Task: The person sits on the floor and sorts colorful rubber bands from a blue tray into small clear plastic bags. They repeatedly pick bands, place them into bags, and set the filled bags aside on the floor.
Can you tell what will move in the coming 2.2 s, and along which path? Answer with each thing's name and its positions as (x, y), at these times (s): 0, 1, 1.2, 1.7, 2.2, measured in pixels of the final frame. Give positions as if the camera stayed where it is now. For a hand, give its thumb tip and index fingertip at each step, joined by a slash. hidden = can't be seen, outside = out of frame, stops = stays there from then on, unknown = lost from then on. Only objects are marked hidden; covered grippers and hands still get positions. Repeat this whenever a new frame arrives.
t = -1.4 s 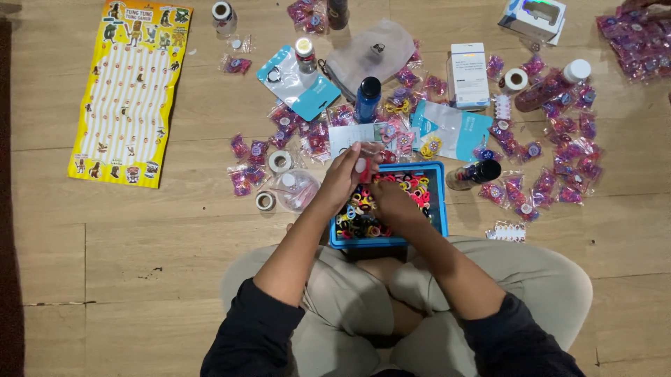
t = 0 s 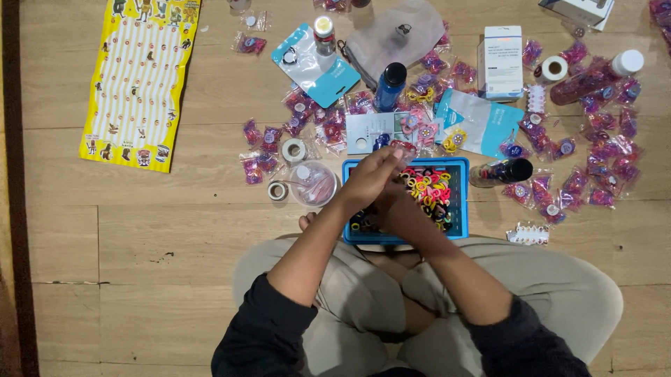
right hand: (370, 215)/(366, 200) (409, 194)/(410, 188) (402, 205)/(404, 188) (415, 209)/(423, 196) (402, 194)/(405, 188)

